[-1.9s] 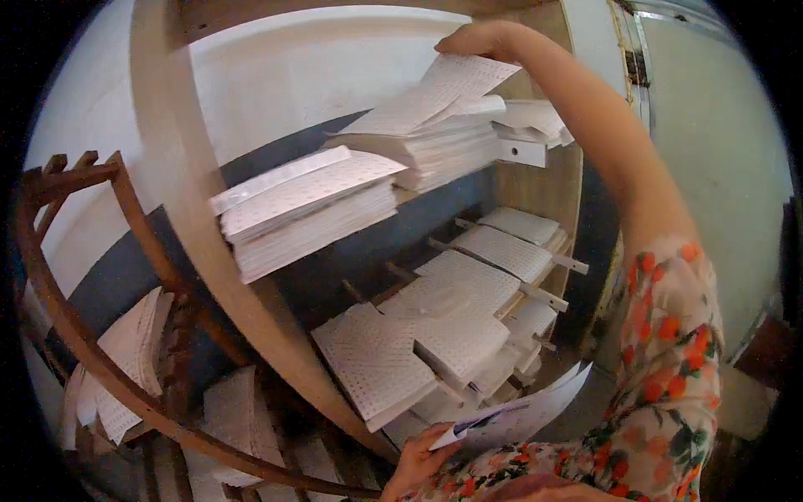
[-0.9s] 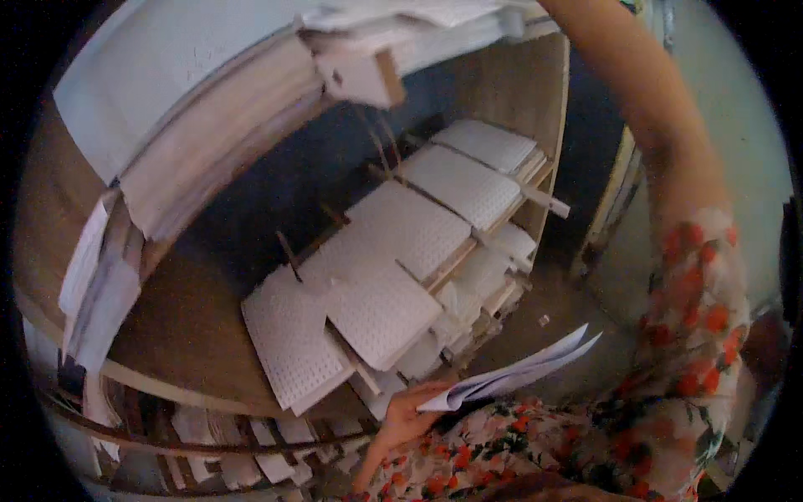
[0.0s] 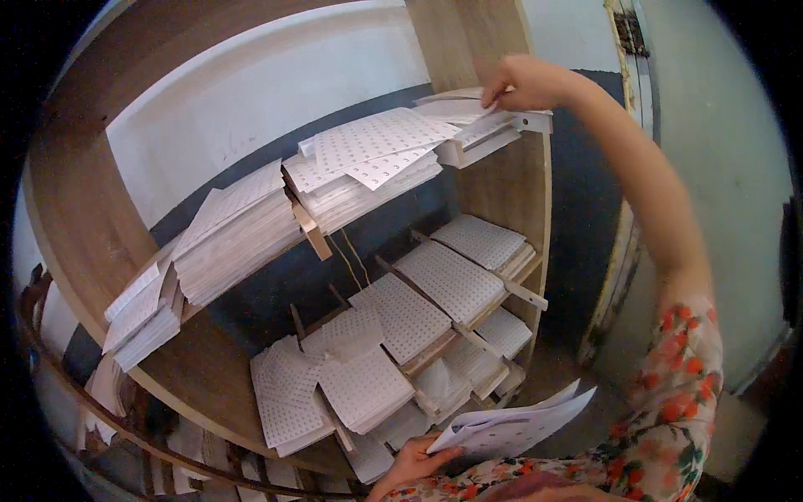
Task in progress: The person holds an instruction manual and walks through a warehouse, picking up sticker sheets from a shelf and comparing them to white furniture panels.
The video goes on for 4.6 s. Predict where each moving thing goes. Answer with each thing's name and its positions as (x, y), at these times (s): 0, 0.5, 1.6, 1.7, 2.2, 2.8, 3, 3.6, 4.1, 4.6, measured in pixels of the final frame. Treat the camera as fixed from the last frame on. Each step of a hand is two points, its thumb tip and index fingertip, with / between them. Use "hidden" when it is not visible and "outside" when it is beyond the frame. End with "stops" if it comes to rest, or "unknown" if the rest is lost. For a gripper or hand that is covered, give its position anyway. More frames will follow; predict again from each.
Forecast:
instruction manual: (512, 427) (516, 406) (477, 315) (475, 316) (455, 324) (491, 332) (466, 330) (466, 327) (481, 312) (465, 312)
white sticker sheet: (458, 107) (511, 141) (489, 390) (486, 390) (466, 400) (475, 404) (471, 402) (472, 402) (433, 330) (439, 314)
partly used sticker sheet: hidden (527, 95) (478, 91) (473, 97) (512, 106) (578, 182) (611, 153) (561, 237) (467, 409) (460, 396)
left hand: (456, 452)/(458, 443) (469, 431)/(468, 425) (470, 399)/(467, 388) (479, 398)/(476, 386) (458, 408)/(457, 396) (465, 407)/(467, 395) (461, 408)/(462, 397) (462, 406)/(463, 394) (435, 387)/(446, 378) (446, 391)/(452, 378)
right hand: (512, 109)/(491, 104) (594, 176)/(583, 153) (526, 134)/(516, 119) (501, 98)/(491, 85) (573, 119)/(571, 110) (625, 204)/(626, 198) (621, 203)/(625, 196) (609, 228)/(606, 210) (516, 414)/(503, 406) (514, 396)/(499, 389)

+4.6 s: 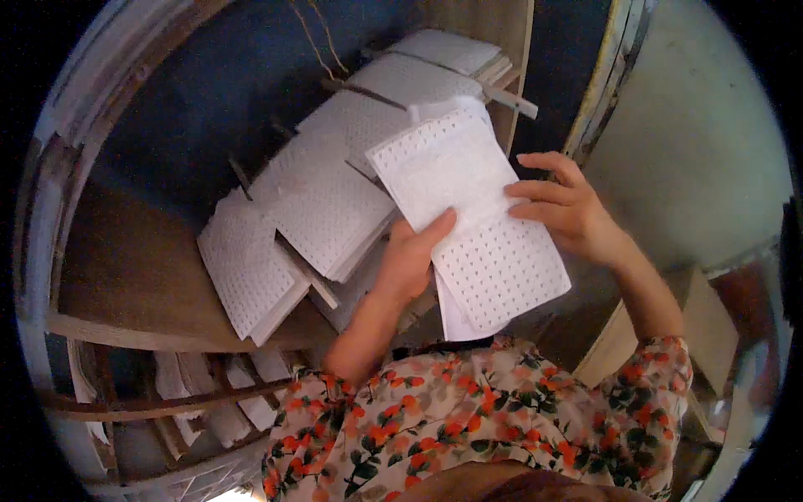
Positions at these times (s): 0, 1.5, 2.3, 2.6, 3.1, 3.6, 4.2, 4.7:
instruction manual: (469, 110) (469, 99) (490, 112) (496, 291) (402, 201) (228, 389) (281, 383) (293, 367)
partly used sticker sheet: (470, 220) (475, 205) (488, 216) (429, 177) (279, 365) (209, 472) (251, 443) (262, 422)
white sticker sheet: hidden hidden outside (492, 166) (442, 226) (273, 443) (312, 441) (322, 430)
left hand: (450, 214)/(452, 199) (450, 209)/(442, 192) (469, 213)/(465, 203) (458, 197)/(470, 195) (408, 300)/(409, 280) (253, 481)/(234, 471) (283, 468)/(276, 464) (303, 450)/(290, 453)

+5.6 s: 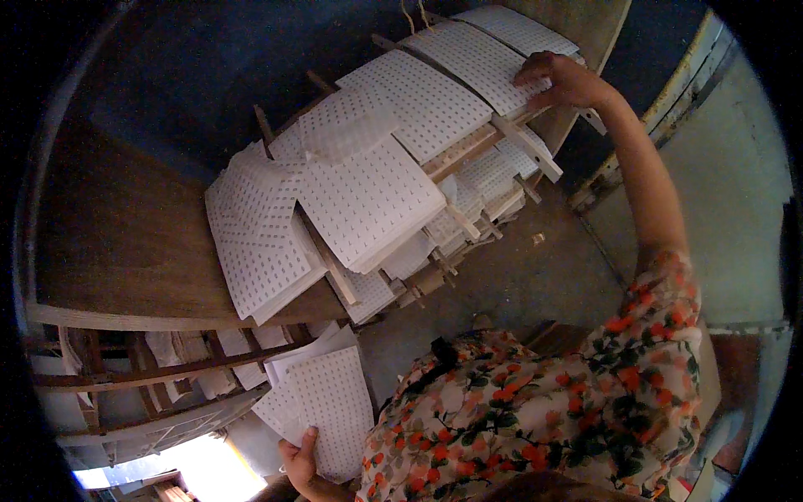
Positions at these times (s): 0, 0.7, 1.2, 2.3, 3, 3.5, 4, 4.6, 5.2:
instruction manual: (305, 349) (310, 345) hidden (261, 491) (232, 499) outside outside outside (125, 415)
partly used sticker sheet: (272, 407) (276, 407) hidden (286, 498) outside outside hidden hidden hidden
white sticker sheet: (331, 408) (335, 408) (314, 387) (284, 459) (257, 464) (313, 479) outside outside (140, 431)
white sticker sheet: (479, 63) (491, 54) (543, 275) (260, 395) (261, 398) (257, 395) hidden hidden (205, 360)
left hand: (311, 432)/(299, 427) (314, 431)/(303, 429) (300, 411)/(304, 410) (286, 482)/(289, 477) (263, 483)/(268, 478) (326, 494)/(345, 490) outside outside (137, 433)/(142, 436)
right hand: (532, 104)/(518, 83) (527, 63)/(524, 55) (491, 180)/(479, 163) (235, 379)/(231, 383) (246, 393)/(245, 394) (251, 414)/(253, 414) (212, 423)/(202, 423) (196, 352)/(197, 349) (209, 352)/(217, 351)

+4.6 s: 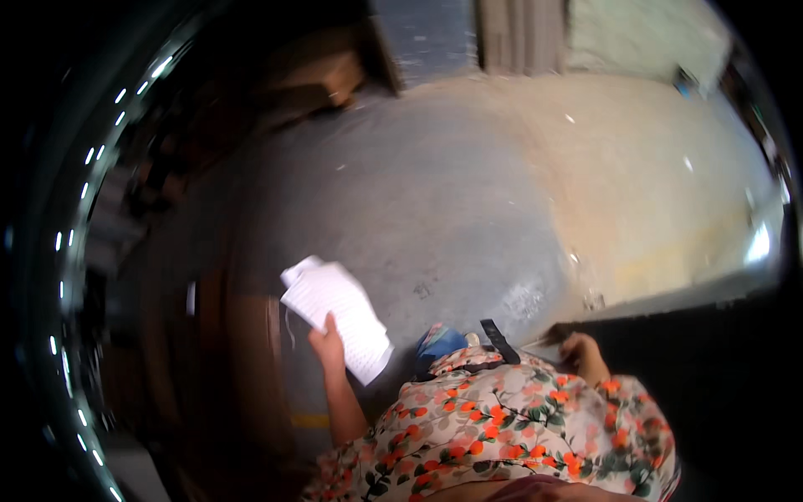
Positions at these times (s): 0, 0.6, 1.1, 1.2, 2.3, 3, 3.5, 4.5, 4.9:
instruction manual: (301, 270) (497, 182) (555, 139) (555, 136) hidden (645, 80) (642, 86) (711, 112) (760, 135)
white sticker sheet: (345, 320) (472, 228) (534, 181) (539, 175) hidden hidden hidden hidden (761, 141)
white sticker sheet: hidden (548, 379) (589, 356) (621, 343) (706, 196) (691, 251) (726, 162) (764, 169) hidden
left hand: (329, 315)/(328, 315) (469, 222)/(463, 222) (527, 164)/(521, 166) (538, 163)/(533, 164) (591, 105)/(582, 104) (642, 71)/(635, 70) (649, 95)/(643, 91) (712, 113)/(710, 112) (757, 132)/(756, 132)
right hand: (562, 343)/(564, 342) (551, 402)/(549, 402) (584, 375)/(583, 377) (611, 366)/(607, 368) (710, 205)/(709, 208) (680, 233)/(678, 238) (730, 178)/(728, 181) (768, 182)/(768, 183) unknown

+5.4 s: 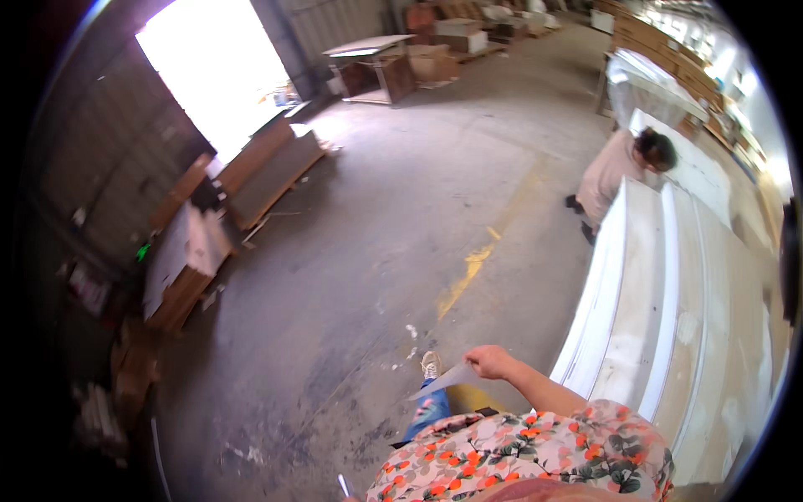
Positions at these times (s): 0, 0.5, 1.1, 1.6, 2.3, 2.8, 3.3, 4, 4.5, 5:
instruction manual: (344, 486) (343, 267) (353, 211) (451, 37) (432, 7) outside outside stops
partly used sticker sheet: hidden hidden hidden (448, 49) (434, 14) outside outside outside hidden hidden
white sticker sheet: (364, 409) (353, 282) (368, 218) (469, 58) (456, 18) outside outside hidden hidden hidden
white sticker sheet: (442, 380) (532, 352) (531, 194) (559, 143) (515, 27) (545, 8) outside outside outside outside
left hand: (361, 481)/(357, 481) (339, 288)/(336, 290) (359, 224)/(354, 230) (456, 57)/(456, 64) (445, 17)/(447, 20) outside/(468, 1) outside outside outside outside
right hand: (476, 362)/(468, 359) (547, 368)/(549, 370) (545, 204)/(545, 205) (568, 148)/(566, 149) (528, 31)/(527, 32) (540, 16)/(539, 15) outside (490, 1)/(491, 2) outside outside

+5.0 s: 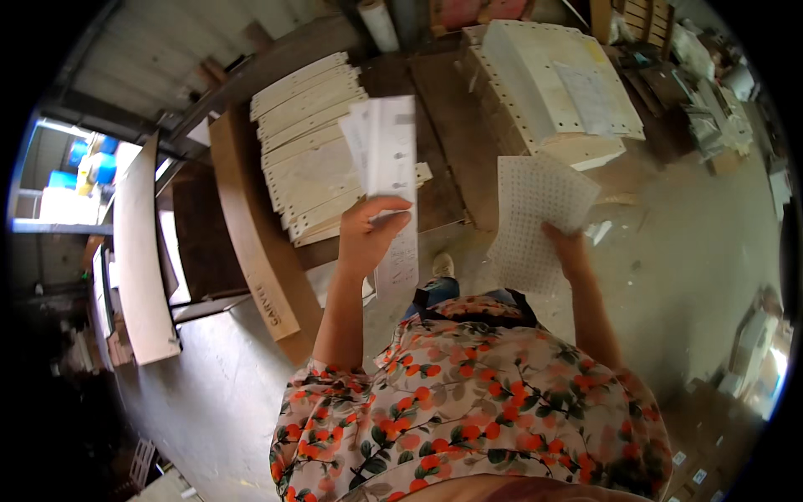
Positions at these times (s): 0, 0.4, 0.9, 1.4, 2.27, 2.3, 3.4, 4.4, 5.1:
instruction manual: (389, 188) (459, 139) (444, 135) (448, 133) (388, 159) (402, 161) (421, 163) (383, 203) (367, 227)
white sticker sheet: hidden hidden hidden hidden (541, 107) (533, 106) (405, 202) (409, 256) (404, 273)
white sticker sheet: (533, 223) (562, 129) (532, 98) (531, 107) (498, 149) (493, 151) (581, 196) (507, 220) (508, 215)
left hand: (405, 219)/(403, 206) (420, 161)/(391, 114) (421, 181)/(408, 165) (423, 172)/(364, 140) (418, 180)/(404, 166) (427, 179)/(413, 165) (383, 204)/(385, 205) (395, 257)/(395, 262) (388, 275)/(389, 278)
right hand: (547, 220)/(549, 211) (535, 167)/(529, 149) (519, 138)/(508, 120) (518, 145)/(509, 128) (515, 151)/(513, 135) (510, 154)/(507, 137) (601, 175)/(594, 179) (528, 204)/(524, 203) (529, 190)/(530, 187)

